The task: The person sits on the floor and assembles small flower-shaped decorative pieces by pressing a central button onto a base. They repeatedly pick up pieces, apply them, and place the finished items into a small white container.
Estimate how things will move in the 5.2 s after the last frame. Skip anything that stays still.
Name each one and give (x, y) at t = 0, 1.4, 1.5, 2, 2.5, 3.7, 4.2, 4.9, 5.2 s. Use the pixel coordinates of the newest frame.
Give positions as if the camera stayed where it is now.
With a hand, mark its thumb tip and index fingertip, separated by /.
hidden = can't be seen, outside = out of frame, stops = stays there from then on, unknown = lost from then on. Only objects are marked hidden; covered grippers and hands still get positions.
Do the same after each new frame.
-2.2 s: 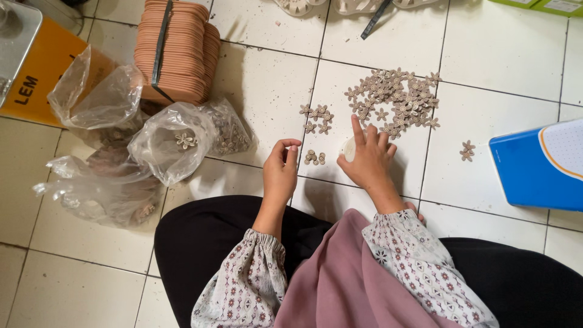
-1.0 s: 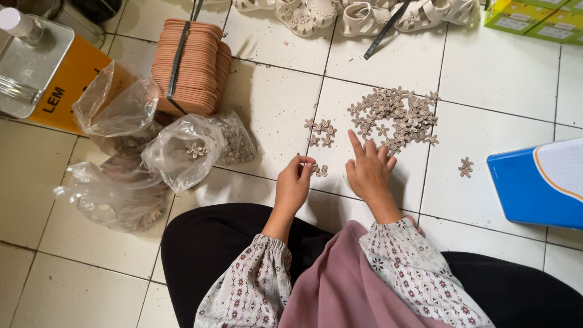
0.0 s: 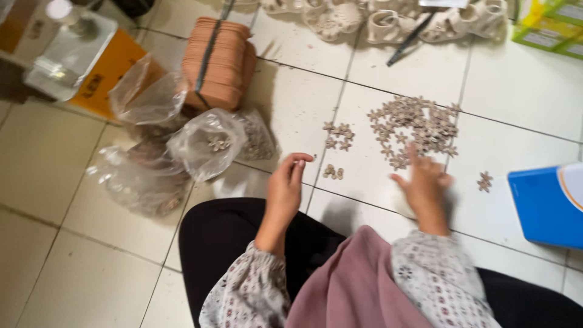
clear plastic bag of flower pieces: (223, 141) (272, 117) (278, 96) (248, 61) (251, 66) stops
small plastic bag of round buttons: hidden (205, 146) (205, 146) (215, 141) (229, 154) (219, 154) (222, 151) (264, 150) (271, 144)
small white round container: (412, 196) (447, 206) stops
left hand: (302, 163)/(308, 161) (202, 150)/(197, 138) (177, 161)/(169, 152) (215, 148)/(189, 140) (152, 179)/(139, 169) (233, 146)/(233, 147) (238, 138)/(236, 130) (262, 153)/(251, 130) (265, 158)/(259, 142)
right hand: (388, 176)/(410, 140) (285, 108)/(312, 74) (298, 84)/(324, 47) (249, 111)/(255, 66) (250, 175)/(249, 128) (310, 189)/(315, 151) (367, 180)/(385, 146) (276, 160)/(277, 124) (271, 148)/(282, 102)

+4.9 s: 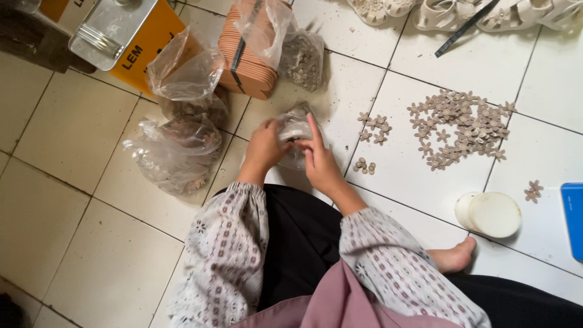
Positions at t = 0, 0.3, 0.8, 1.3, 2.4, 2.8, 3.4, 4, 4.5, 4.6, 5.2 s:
small plastic bag of round buttons: (294, 137) (301, 131) (303, 129) (305, 132) (306, 132) (300, 133) (302, 133) (305, 134) (307, 134) (307, 134) (313, 136)
handful of small round buttons: hidden hidden hidden hidden hidden hidden (317, 136) (326, 135) (330, 136) (330, 136) (376, 168)
left hand: (292, 140)/(282, 115) (293, 146)/(288, 128) (299, 143)/(291, 128) (295, 140)/(289, 123) stops
right hand: (306, 148)/(312, 110) (301, 136)/(318, 88) (300, 136)/(329, 91) (299, 132)/(309, 84) (304, 130)/(304, 77) (305, 141)/(319, 86) (305, 136)/(329, 85) (315, 132)/(357, 87) (320, 135)/(344, 87) (319, 137)/(344, 87) (374, 165)/(402, 123)

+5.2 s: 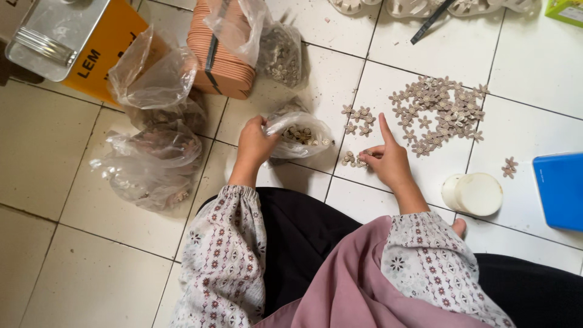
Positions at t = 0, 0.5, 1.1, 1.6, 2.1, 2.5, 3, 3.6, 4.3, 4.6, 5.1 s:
small plastic bag of round buttons: (297, 133) (296, 133) (302, 135) (302, 135) (300, 134) (292, 129) (281, 132) (277, 132) (281, 131) (286, 136) (286, 136)
left hand: (278, 133)/(267, 122) (276, 133)/(266, 124) (293, 127)/(285, 108) (375, 151)/(375, 146) (278, 138)/(276, 135) (274, 139)/(275, 132) (273, 137)/(272, 127) (259, 136)/(257, 128) (263, 133)/(258, 126) (272, 119)/(270, 113) (356, 137)/(415, 131)
right hand: (360, 156)/(385, 112) (379, 158)/(389, 114) (374, 157)/(394, 116) (376, 156)/(398, 119) (324, 137)/(335, 93) (286, 126)/(277, 78) (279, 132)/(283, 72) (285, 127)/(286, 96) (319, 125)/(315, 117) (367, 150)/(365, 142) (399, 215)/(388, 178)

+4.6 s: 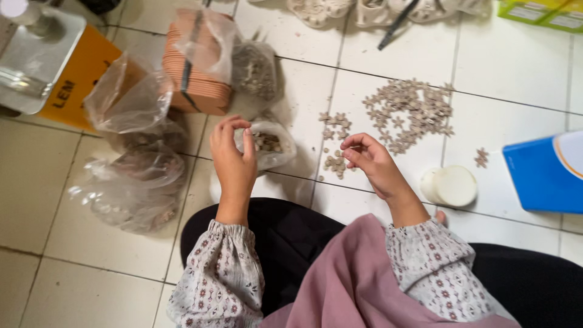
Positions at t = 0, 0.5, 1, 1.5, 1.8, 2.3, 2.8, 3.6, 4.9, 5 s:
left hand: (250, 132)/(249, 127) (332, 142)/(387, 132) (308, 152)/(347, 130) (340, 173)/(333, 141) (340, 181)/(323, 149) (258, 151)/(268, 129) (213, 147)/(246, 117) (291, 156)/(321, 141) (245, 148)/(287, 123) (242, 149)/(285, 122)
right hand: (346, 153)/(344, 146) (382, 213)/(367, 178) (376, 205)/(356, 185) (360, 176)/(340, 157) (346, 138)/(325, 130) (281, 189)/(281, 154) (275, 248)/(262, 197) (298, 178)/(313, 140) (287, 215)/(284, 194) (312, 203)/(294, 196)

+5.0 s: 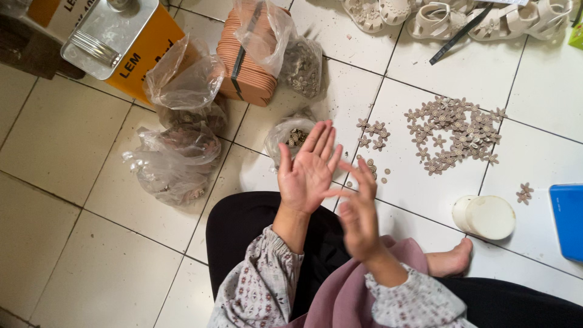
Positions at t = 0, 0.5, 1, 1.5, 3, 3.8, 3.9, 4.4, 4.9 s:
left hand: (279, 141)/(324, 123) (282, 141)/(317, 120) (320, 152)/(335, 138) (265, 134)/(261, 128) (283, 130)/(274, 125) (275, 128)/(269, 118) stops
right hand: (339, 207)/(321, 196) (314, 222)/(310, 187) (331, 182)/(342, 150) (310, 136)/(309, 134) (281, 127)/(282, 123) (369, 171)/(371, 158) (366, 173)/(368, 160) (366, 174)/(374, 154) (349, 182)/(353, 173)

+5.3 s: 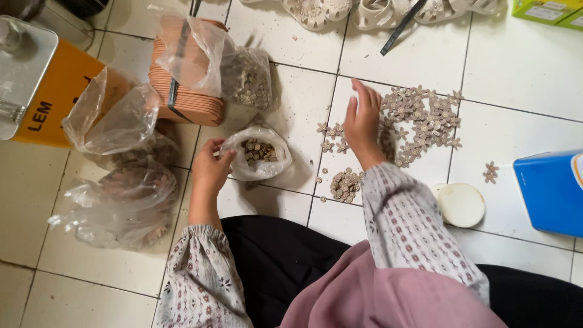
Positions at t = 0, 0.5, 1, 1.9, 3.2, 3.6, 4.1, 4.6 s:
small cluster of beige flower pieces: (333, 138) (333, 138) (333, 138) (333, 138) (343, 136) (393, 124) hidden hidden
large pile of beige flower pieces: (420, 122) (420, 122) (420, 122) (420, 122) (420, 122) (424, 117) (411, 124) (407, 126)
right hand: (352, 90)/(352, 73) (320, 88)/(338, 56) (318, 86)/(332, 55) (326, 100)/(328, 74) (324, 146)/(313, 131) (367, 122)/(362, 108) (410, 84)/(405, 75) (421, 102)/(422, 97)

